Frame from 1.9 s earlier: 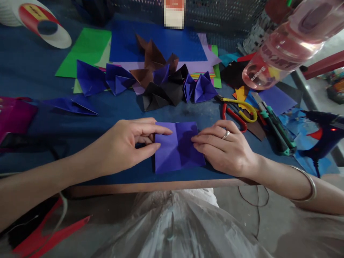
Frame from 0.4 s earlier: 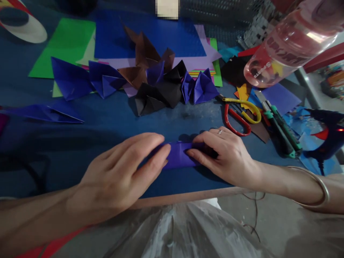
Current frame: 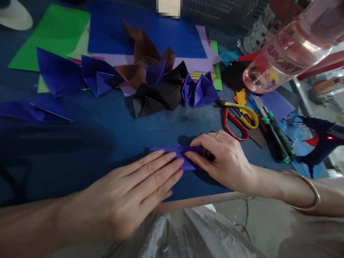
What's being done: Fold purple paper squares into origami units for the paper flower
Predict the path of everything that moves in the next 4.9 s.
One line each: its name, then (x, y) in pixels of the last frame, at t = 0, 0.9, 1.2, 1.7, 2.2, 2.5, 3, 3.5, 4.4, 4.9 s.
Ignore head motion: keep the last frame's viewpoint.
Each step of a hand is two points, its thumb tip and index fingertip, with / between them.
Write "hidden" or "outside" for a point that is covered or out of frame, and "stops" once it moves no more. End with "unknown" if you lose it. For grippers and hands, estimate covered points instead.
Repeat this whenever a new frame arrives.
purple origami paper square: (177, 158) (177, 155) (177, 156) (179, 155) (177, 155) (177, 157) (176, 158) (177, 158) (167, 143) (166, 119)
left hand: (162, 189)/(181, 172) (165, 189)/(179, 176) (166, 189)/(178, 173) (166, 186)/(180, 169) (169, 208)/(178, 172) (161, 208)/(173, 176) (144, 205)/(163, 172) (139, 202)/(162, 177) (184, 164)/(189, 121) (162, 115)/(163, 110)
right hand: (184, 151)/(192, 150) (183, 148)/(192, 149) (184, 147)/(192, 143) (198, 175)/(185, 173) (193, 177)/(191, 180) (202, 178)/(196, 181) (212, 180)/(199, 178) (210, 174)/(207, 178) (187, 142)/(182, 153) (185, 139)/(182, 138)

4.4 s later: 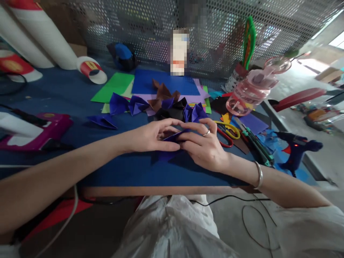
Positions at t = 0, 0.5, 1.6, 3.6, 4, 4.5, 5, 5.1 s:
purple origami paper square: (173, 139) (173, 126) (178, 144) (180, 142) stops
left hand: (183, 148)/(187, 128) (171, 122)/(172, 121) (169, 141)/(178, 127) (180, 169)/(187, 161) (181, 176)/(189, 161) (180, 178)/(185, 167) (179, 188)/(191, 170) (180, 189)/(191, 170)
right hand: (185, 139)/(182, 148) (185, 140)/(182, 139) (191, 153)/(185, 156) (186, 150)/(194, 155) (186, 151)/(195, 155) (184, 152)/(194, 154) (184, 154)/(193, 153) (184, 155)/(192, 153)

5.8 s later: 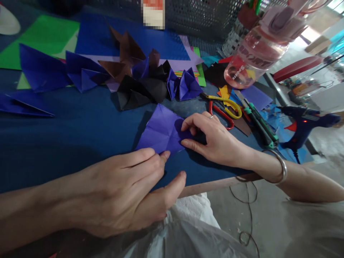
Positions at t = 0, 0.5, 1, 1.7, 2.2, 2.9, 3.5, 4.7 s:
left hand: (165, 209)/(185, 178) (170, 209)/(187, 175) (166, 221)/(174, 185) (169, 207)/(179, 176) (164, 204)/(170, 180) (164, 207)/(168, 181) (167, 209)/(165, 183) (143, 146)/(157, 160)
right hand: (182, 140)/(183, 133) (182, 140)/(182, 132) (182, 140)/(182, 132) (178, 148)/(181, 131) (192, 143)/(182, 131) (176, 146)/(178, 129) (188, 144)/(176, 127) (191, 152)/(166, 162)

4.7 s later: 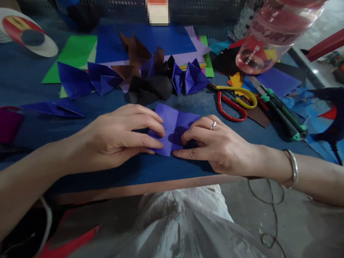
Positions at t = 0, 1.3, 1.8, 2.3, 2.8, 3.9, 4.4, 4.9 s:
left hand: (150, 138)/(164, 152) (170, 134)/(167, 129) (169, 137)/(164, 142) (159, 144)/(167, 142) (161, 149)/(165, 142) (146, 158)/(149, 134) (162, 142)/(147, 141) (155, 136)/(139, 133)
right hand: (197, 145)/(173, 154) (194, 152)/(172, 156) (191, 155)/(172, 153) (185, 171)/(167, 154) (186, 166)/(168, 154) (190, 157)/(169, 154) (188, 160)/(168, 155) (190, 156)/(168, 154)

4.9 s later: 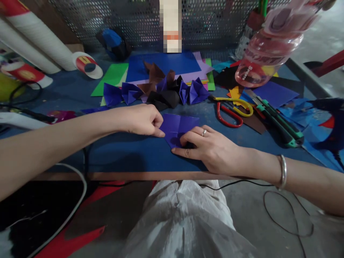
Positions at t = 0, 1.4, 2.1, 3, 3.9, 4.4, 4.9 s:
purple origami paper square: (178, 130) (176, 130) (175, 130) (170, 138) (175, 135) stops
left hand: (163, 136)/(151, 132) (162, 147)/(169, 146) (162, 144)/(163, 135) (153, 139)/(167, 137) (158, 160)/(173, 155) (158, 162)/(174, 154) (159, 166)/(175, 157)
right hand: (190, 153)/(172, 151) (185, 149)/(171, 151) (194, 139)/(174, 140) (186, 152)/(186, 154) (188, 152)/(184, 149) (178, 145)/(180, 146) (176, 140)/(180, 139)

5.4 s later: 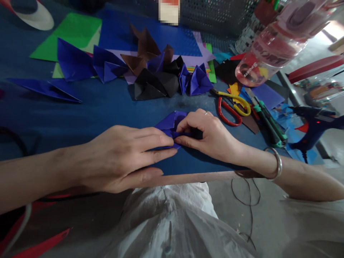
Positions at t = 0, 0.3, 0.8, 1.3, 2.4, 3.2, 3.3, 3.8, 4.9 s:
left hand: (158, 167)/(178, 154) (161, 172)/(177, 154) (162, 175)/(177, 155) (163, 175)/(176, 155) (159, 170)/(176, 155) (158, 173)/(176, 155) (158, 175)/(176, 155) (161, 174)/(182, 156) (159, 163)/(176, 153)
right hand: (175, 137)/(178, 135) (175, 139)/(180, 128) (173, 139)/(181, 128) (173, 138)/(183, 127) (187, 139)/(185, 122) (205, 128)/(187, 116) (200, 125)/(185, 110) (182, 134)/(185, 110) (176, 146)/(178, 121)

